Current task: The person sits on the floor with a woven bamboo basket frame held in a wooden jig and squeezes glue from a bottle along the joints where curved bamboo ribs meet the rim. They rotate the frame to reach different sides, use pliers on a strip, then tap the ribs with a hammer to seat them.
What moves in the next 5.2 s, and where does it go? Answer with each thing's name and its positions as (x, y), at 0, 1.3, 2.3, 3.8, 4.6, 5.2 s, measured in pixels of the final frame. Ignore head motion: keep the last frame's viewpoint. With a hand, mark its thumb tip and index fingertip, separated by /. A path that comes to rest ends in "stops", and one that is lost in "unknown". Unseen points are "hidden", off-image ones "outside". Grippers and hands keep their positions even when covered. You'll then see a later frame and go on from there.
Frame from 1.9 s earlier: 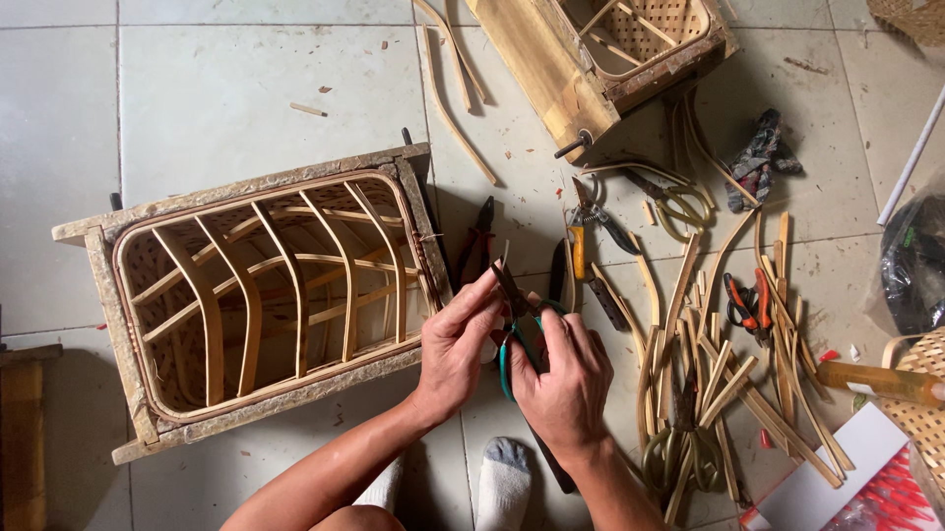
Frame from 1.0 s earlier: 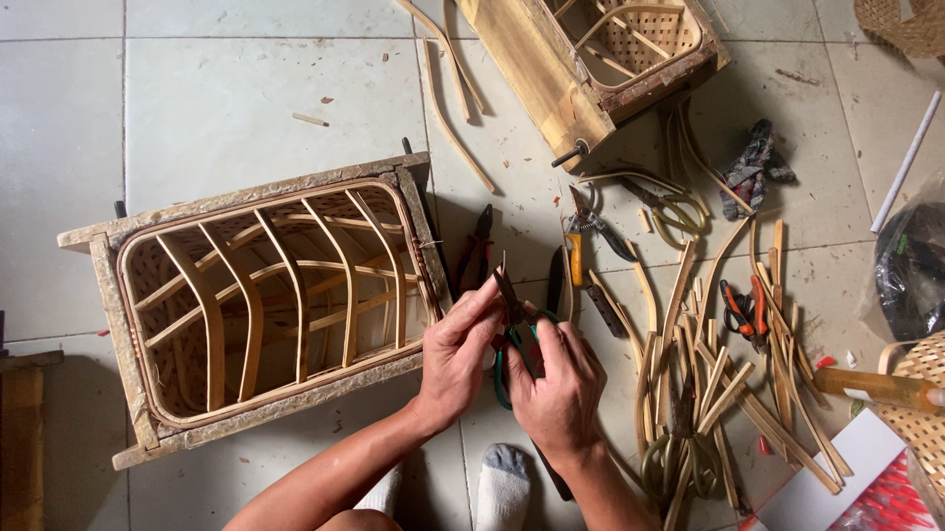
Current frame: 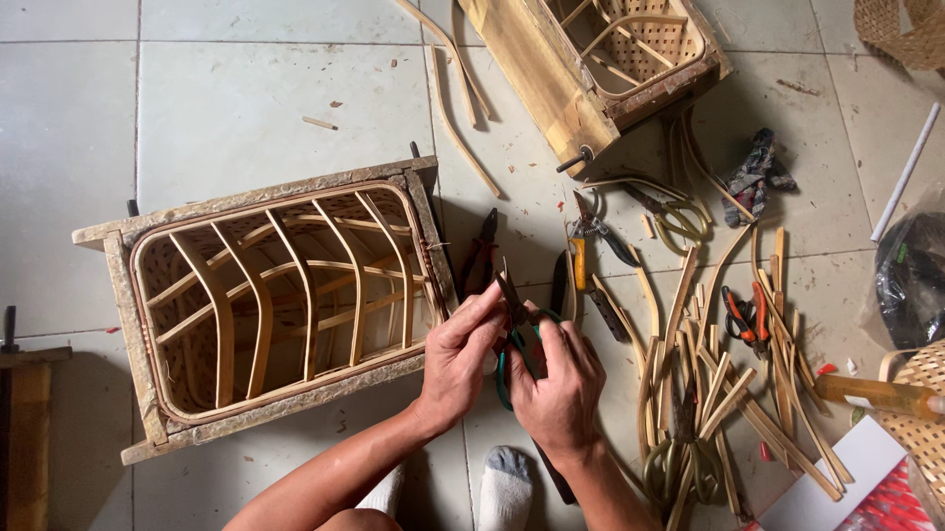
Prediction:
teal-handled scissors: (515, 335) (542, 381) stops
glue bottle with red cap: hidden hidden (271, 182) (297, 179) (357, 167) (393, 160)
left hand: (497, 321)/(501, 282) (370, 254)/(392, 235) (151, 289)/(123, 274) (154, 294)/(114, 281) (169, 299)/(108, 280) (171, 307)/(110, 288)
right hand: (507, 342)/(532, 304) (440, 325)/(431, 302) (281, 206)/(270, 171) (311, 196)/(294, 165) (365, 184)/(351, 153) (401, 178)/(390, 146)

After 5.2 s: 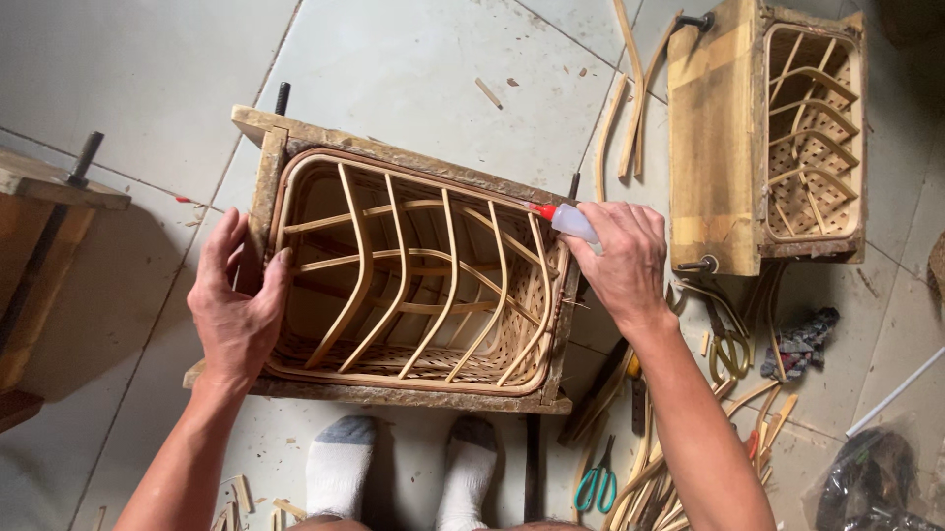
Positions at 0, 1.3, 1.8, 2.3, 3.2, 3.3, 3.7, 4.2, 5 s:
glue bottle with red cap: (570, 221) (566, 326) (556, 364) (559, 399) (568, 384) (567, 391) (586, 412) (594, 383) (567, 380)
left hand: (284, 256)/(231, 209) (366, 420)/(346, 376) (385, 418)/(372, 366) (380, 414)/(372, 373) (412, 381)/(398, 342) (412, 382)/(396, 341) (382, 404)/(374, 391) (386, 366)/(392, 377) (391, 363)/(396, 371)
right hand: (565, 239)/(578, 209) (571, 332)/(561, 342) (558, 366)/(550, 379) (562, 403)/(550, 415) (570, 387)/(563, 401) (570, 394)/(564, 409) (576, 426)/(594, 398) (598, 398)/(607, 368) (571, 395)/(579, 366)

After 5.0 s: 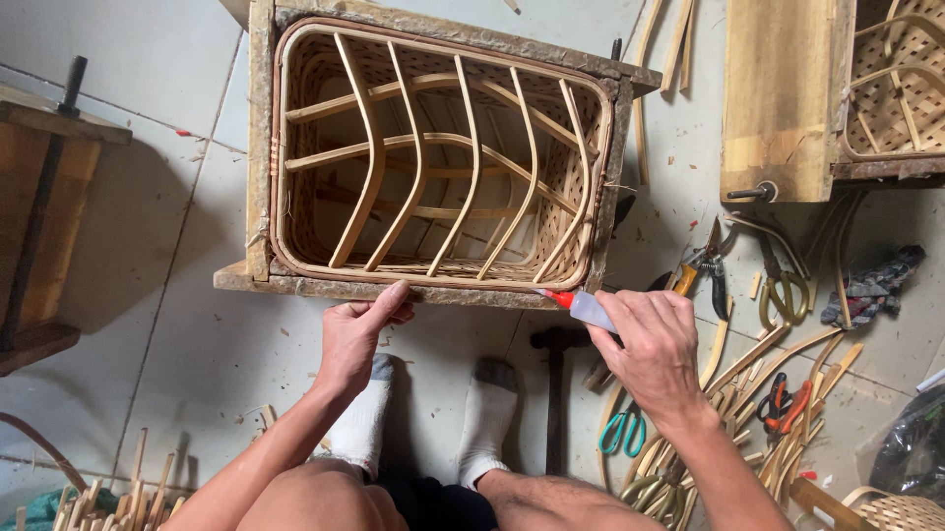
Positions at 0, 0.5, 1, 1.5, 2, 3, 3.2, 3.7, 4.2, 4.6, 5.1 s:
glue bottle with red cap: (588, 308) (554, 302) (523, 296) (482, 287) (445, 276) (371, 175) (311, 139) (271, 130) (289, 74) (285, 32) (282, 4)
left hand: (398, 291)/(407, 301) (405, 293)/(411, 303) (403, 287)/(412, 298) (387, 278)/(397, 291) (369, 270)/(382, 285) (269, 265)/(255, 260) (268, 225)/(257, 202) (277, 214)/(265, 191) (278, 218)/(269, 192) stops
right hand: (592, 326)/(602, 293) (560, 322)/(567, 287) (530, 315)/(537, 281) (487, 305)/(491, 270) (455, 294)/(453, 260) (396, 180)/(367, 141) (333, 112)/(300, 98) (296, 106)/(257, 90) (306, 38)/(269, 29) outside outside

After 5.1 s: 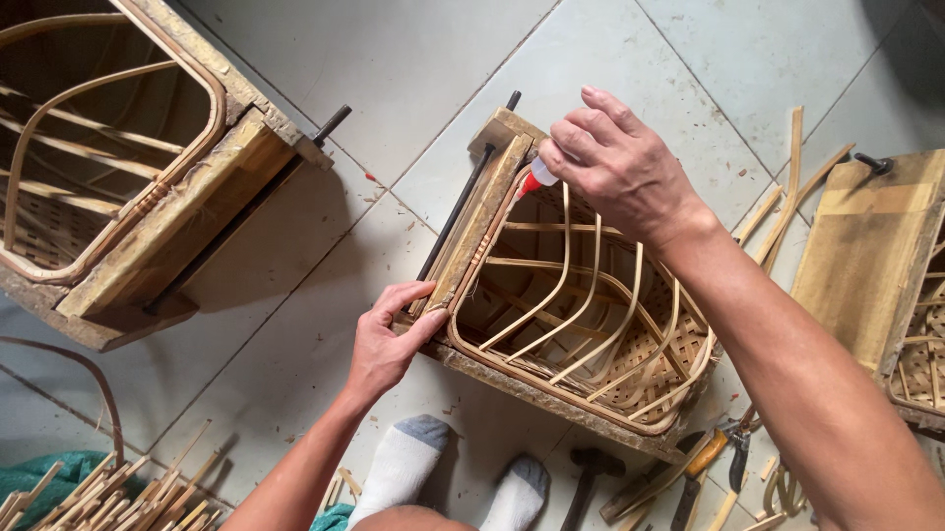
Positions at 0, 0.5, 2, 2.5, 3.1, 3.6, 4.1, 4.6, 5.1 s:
glue bottle with red cap: (540, 173) (597, 156) (665, 255) (707, 288) (744, 307) (731, 371) (682, 413) (670, 454) (675, 454)
left hand: (441, 316)/(434, 286) (433, 320)/(428, 290) (418, 325)/(417, 293) (406, 324)/(405, 292) (396, 321)/(393, 288) (396, 319)/(392, 286) (397, 321)/(395, 287) (403, 323)/(401, 288) (408, 325)/(405, 288)
right hand: (562, 152)/(546, 142) (618, 144)/(618, 134) (671, 274)/(688, 253) (707, 302)/(724, 285) (748, 321)/(764, 303) (729, 381)/(721, 373) (691, 418)/(674, 422) (676, 458)/(662, 464) (680, 461)/(666, 463)

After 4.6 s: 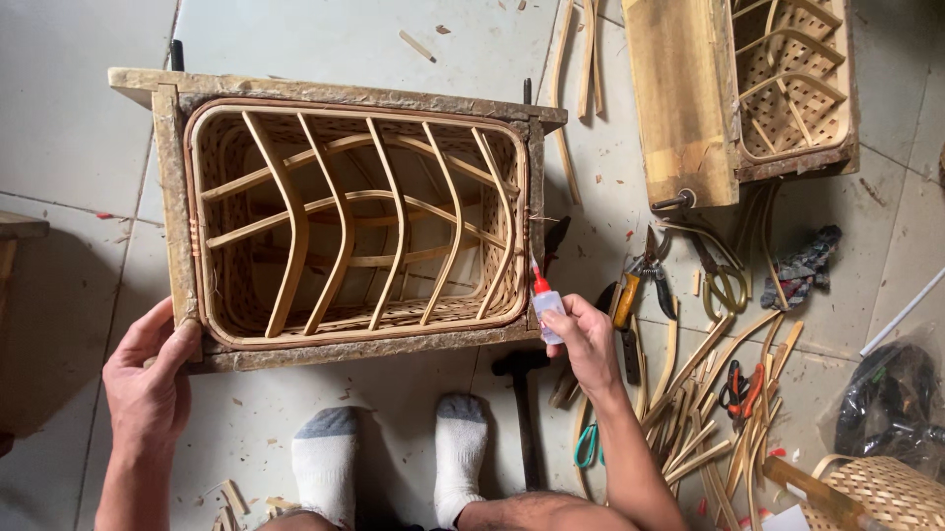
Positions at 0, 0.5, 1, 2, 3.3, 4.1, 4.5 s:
glue bottle with red cap: (548, 308) (550, 306) (572, 334) (517, 339) (483, 340) (421, 337) (428, 330)
left hand: (193, 324)/(183, 291) (193, 323)/(181, 289) (202, 331)/(178, 314) (315, 359)/(336, 334) (310, 364)/(280, 335) (232, 341)/(181, 307) (234, 339)/(192, 305)
right hand: (551, 309)/(548, 321) (552, 309)/(549, 318) (577, 350)/(582, 316) (530, 353)/(527, 322) (501, 352)/(497, 323) (436, 348)/(432, 316) (447, 342)/(440, 310)

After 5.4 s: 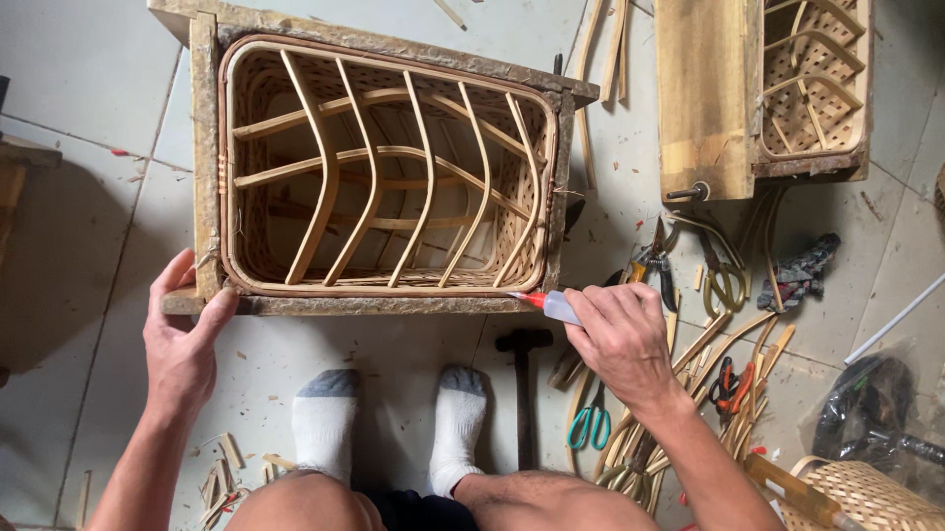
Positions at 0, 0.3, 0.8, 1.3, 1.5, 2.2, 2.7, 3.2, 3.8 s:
glue bottle with red cap: (558, 305) (614, 314) (681, 323) (671, 316) (667, 313) (654, 302) stops
bamboo basket in wooden jig: (385, 168) (385, 168) (385, 168) (385, 168) (385, 168) (385, 168) (384, 160) (347, 172) outside
bamboo basket in wooden jig: (15, 199) (15, 199) (15, 199) (15, 199) outside outside outside outside outside
left hand: (227, 297)/(190, 253) (212, 300)/(181, 260) (192, 305)/(169, 277) outside outside outside outside (147, 182)/(183, 189) (189, 253)/(122, 207)
right hand: (571, 321)/(572, 292) (609, 330)/(626, 305) (659, 298)/(668, 301) (615, 249)/(627, 251) (620, 247)/(636, 245) (582, 221)/(585, 213) (586, 229)/(581, 227) (507, 232)/(507, 224) (260, 237)/(258, 181)

